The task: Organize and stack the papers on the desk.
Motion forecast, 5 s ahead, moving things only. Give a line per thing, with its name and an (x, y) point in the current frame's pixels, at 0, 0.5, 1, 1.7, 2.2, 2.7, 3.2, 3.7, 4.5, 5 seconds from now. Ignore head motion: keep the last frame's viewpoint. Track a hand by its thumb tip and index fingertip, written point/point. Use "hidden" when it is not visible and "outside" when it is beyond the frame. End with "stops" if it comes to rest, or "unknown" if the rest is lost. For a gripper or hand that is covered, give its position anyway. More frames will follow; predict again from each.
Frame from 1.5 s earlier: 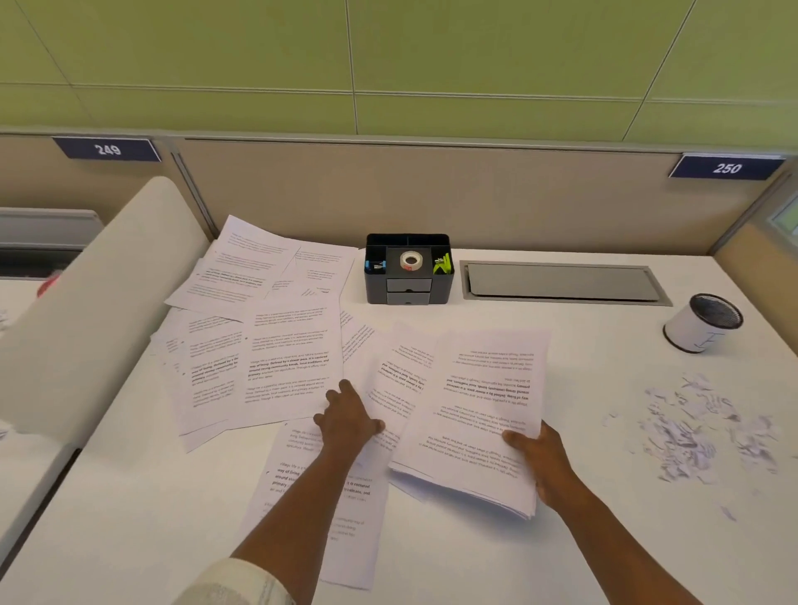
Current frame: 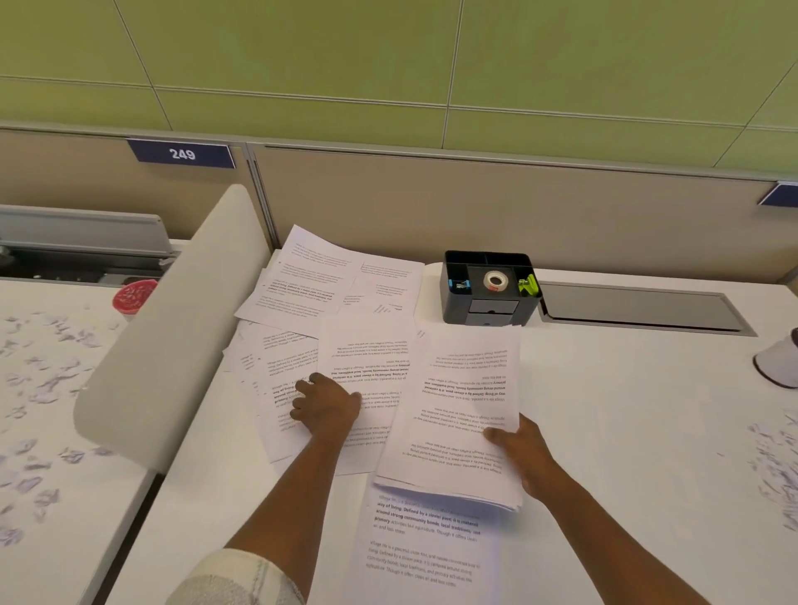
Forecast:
stack of printed papers: (456, 414) (454, 420) (462, 408) (502, 399) (480, 395) (459, 399) (475, 420) (559, 412) (566, 411) (554, 424)
few printed sheets: (365, 389) (369, 389) (369, 376) (378, 359) (375, 346) (413, 394) hidden hidden hidden hidden
left hand: (357, 394)/(313, 385) (359, 376)/(345, 381) (365, 375)/(358, 367) (353, 353)/(353, 342) (344, 342)/(364, 333) (386, 386)/(381, 367) (443, 411)/(432, 391) (535, 429)/(519, 395) (528, 428)/(515, 414) (502, 422)/(488, 415)
right hand: (486, 436)/(484, 415) (484, 442)/(481, 422) (492, 431)/(491, 411) (515, 424)/(517, 405) (479, 414)/(480, 396) (474, 413)/(468, 394) (531, 404)/(507, 399) (594, 426)/(598, 406) (609, 434)/(603, 416) (584, 446)/(579, 426)

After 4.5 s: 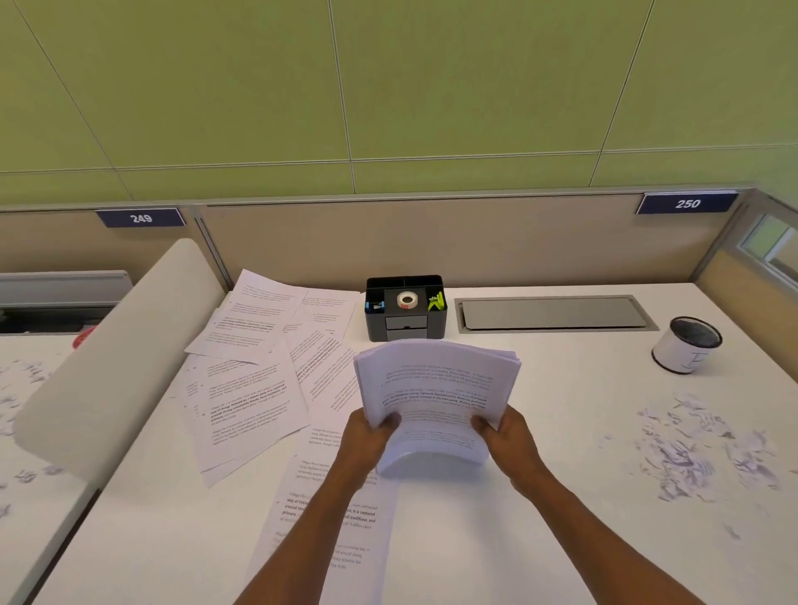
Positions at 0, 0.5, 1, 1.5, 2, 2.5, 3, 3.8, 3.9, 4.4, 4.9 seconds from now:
stack of printed papers: (435, 402) (424, 413) (410, 452) (420, 456) (446, 423) (411, 413) (366, 401) (359, 418) (352, 422) (351, 405) (349, 407)
few printed sheets: (330, 518) (330, 518) (325, 519) (331, 509) (314, 428) (293, 365) (340, 404) hidden hidden hidden hidden
left hand: (399, 417)/(395, 408) (376, 414)/(372, 411) (315, 489)/(274, 483) (315, 488)/(297, 482) (288, 429)/(285, 421) (273, 377)/(277, 369) (324, 398)/(321, 386) (330, 403)/(328, 394) (322, 405)/(321, 398) (241, 416)/(199, 421) (246, 423)/(208, 420)
right hand: (471, 419)/(469, 403) (445, 429)/(449, 414) (436, 465)/(436, 446) (446, 467)/(446, 448) (466, 438)/(468, 422) (433, 423)/(433, 408) (395, 394)/(392, 390) (377, 418)/(382, 401) (374, 419)/(375, 403) (373, 407)/(373, 392) (372, 406)/(370, 391)

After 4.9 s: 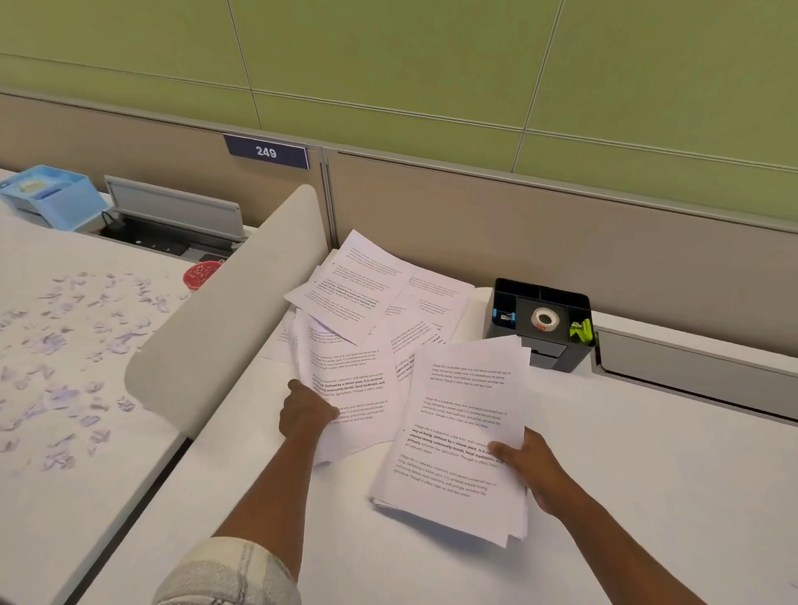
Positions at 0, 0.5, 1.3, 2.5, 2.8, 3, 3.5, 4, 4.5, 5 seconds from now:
stack of printed papers: (460, 437) (490, 448) (509, 457) (550, 434) (544, 466) (546, 460) (549, 459) (547, 451) (546, 443) (542, 436)
few printed sheets: (349, 387) (351, 408) (494, 425) hidden hidden hidden hidden hidden hidden hidden
left hand: (339, 414)/(300, 397) (338, 416)/(335, 405) (442, 429)/(432, 403) (498, 452)/(486, 413) (505, 469)/(490, 426) (519, 464)/(503, 426) (511, 468)/(498, 440) (507, 467)/(495, 446) (482, 462)/(477, 455) (473, 465)/(464, 456)
right hand: (488, 446)/(488, 426) (523, 466)/(524, 442) (533, 465)/(531, 438) (590, 471)/(596, 447) (586, 477)/(601, 452) (587, 469)/(593, 449) (586, 482)/(593, 459) (583, 482)/(590, 459) (584, 485)/(586, 469) (577, 484)/(577, 470)

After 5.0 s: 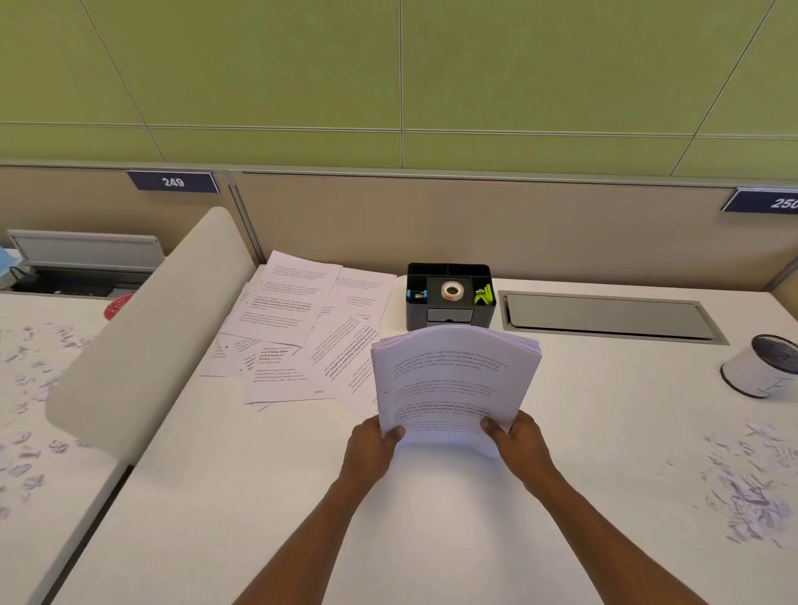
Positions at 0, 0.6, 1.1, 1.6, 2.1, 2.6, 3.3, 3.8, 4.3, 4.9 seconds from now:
stack of printed papers: (453, 387) (466, 373) (473, 376) (471, 375) (497, 376) (477, 382) (414, 423) (425, 415) (407, 407) (386, 385)
printed paper sheet: (343, 357) (343, 357) (365, 362) (351, 358) (335, 345) (359, 367) (391, 427) hidden hidden hidden
printed paper sheet: (277, 375) (277, 375) (277, 375) (277, 375) (277, 375) (277, 375) (277, 375) (277, 375) (277, 375) (291, 343)
left hand: (399, 425)/(393, 420) (391, 381)/(397, 385) (374, 370)/(390, 326) (374, 359)/(378, 337) (347, 328)/(338, 298) (341, 323)/(339, 314) (372, 387)/(367, 375) (389, 408)/(396, 394) (382, 407)/(378, 396) (316, 356)/(296, 325)
right hand: (484, 419)/(485, 408) (491, 408)/(490, 391) (489, 409)/(489, 394) (487, 407)/(489, 394) (516, 417)/(516, 400) (481, 422)/(481, 403) (450, 426)/(437, 424) (459, 431)/(459, 409) (434, 418)/(432, 399) (410, 393)/(413, 375)

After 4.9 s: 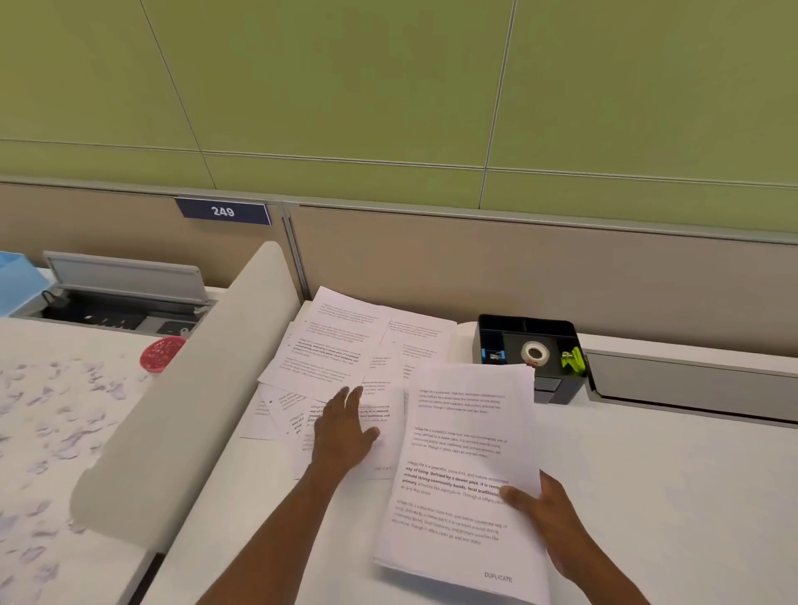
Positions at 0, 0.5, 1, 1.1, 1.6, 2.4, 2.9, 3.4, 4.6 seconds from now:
stack of printed papers: (466, 474) (476, 477) (482, 495) (483, 491) (486, 490) (501, 521) (463, 528) (452, 526) (457, 525)
printed paper sheet: (327, 343) (336, 379) (348, 404) (348, 402) (347, 402) (445, 492) (435, 513) hidden hidden
printed paper sheet: (362, 422) (361, 448) (353, 507) (353, 507) (353, 507) (353, 507) (353, 507) (353, 507) (355, 487)
printed paper sheet: (289, 414) (284, 447) (288, 460) (289, 465) (295, 492) stops
printed paper sheet: (257, 418) (261, 445) (251, 537) stops
printed paper sheet: (415, 343) (416, 373) (428, 401) stops
left hand: (376, 425)/(354, 384) (375, 459)/(353, 423) (326, 438)/(293, 420) (324, 438)/(280, 419) (306, 433)/(290, 431) (380, 526)/(373, 509) (400, 486)/(400, 477) (407, 497)/(401, 489) (348, 464)/(342, 448)
right hand: (500, 490)/(500, 464) (506, 494)/(507, 471) (517, 513)/(517, 487) (516, 510)/(517, 485) (518, 512)/(516, 487) (506, 523)/(507, 499) (500, 535)/(489, 511) (493, 533)/(483, 515) (496, 550)/(496, 521)

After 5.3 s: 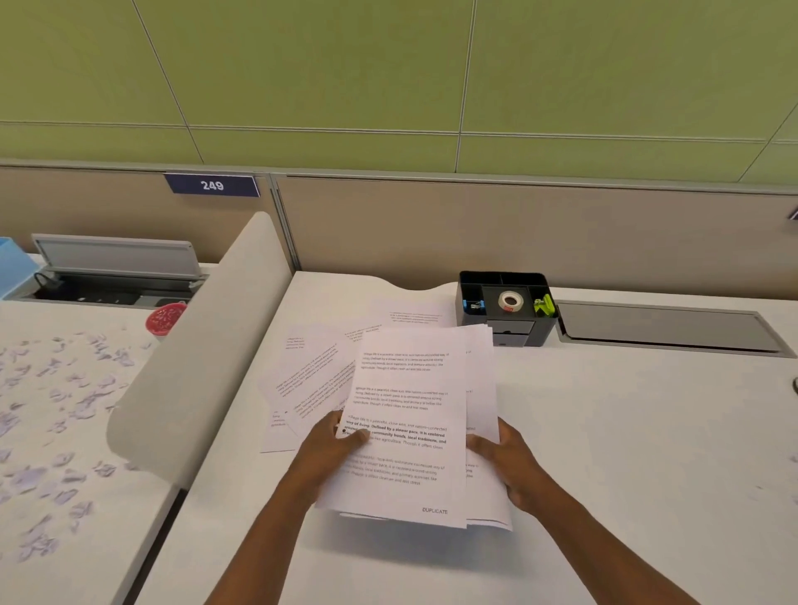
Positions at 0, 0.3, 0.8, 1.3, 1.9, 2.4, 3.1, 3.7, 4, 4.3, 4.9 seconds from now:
stack of printed papers: (430, 424) (413, 426) (442, 444) (453, 463) (450, 460) (459, 423) (427, 392) (437, 423) (449, 420) (449, 433) (448, 423)
printed paper sheet: (309, 384) (309, 384) (309, 384) (339, 401) (345, 383) (320, 355) (414, 392) hidden hidden hidden hidden
printed paper sheet: hidden hidden (365, 342) (365, 342) (365, 342) (365, 342) (365, 342) (365, 342) (365, 342) (375, 331) (358, 324)
left hand: (371, 430)/(364, 418) (377, 425)/(377, 413) (377, 423)/(365, 420) (342, 416)/(320, 429) (352, 400)/(346, 396) (302, 361)/(300, 347) (380, 407)/(371, 386) (398, 421)/(385, 403) (359, 405)/(328, 400) (363, 391)/(320, 386) (325, 388)/(308, 390)
right hand: (461, 438)/(459, 419) (463, 413)/(447, 413) (470, 463)/(467, 442) (481, 479)/(474, 457) (479, 478)/(473, 457) (486, 445)/(482, 426) (464, 394)/(452, 394) (467, 452)/(462, 427) (480, 450)/(473, 426) (482, 462)/(471, 435) (479, 450)/(472, 428)

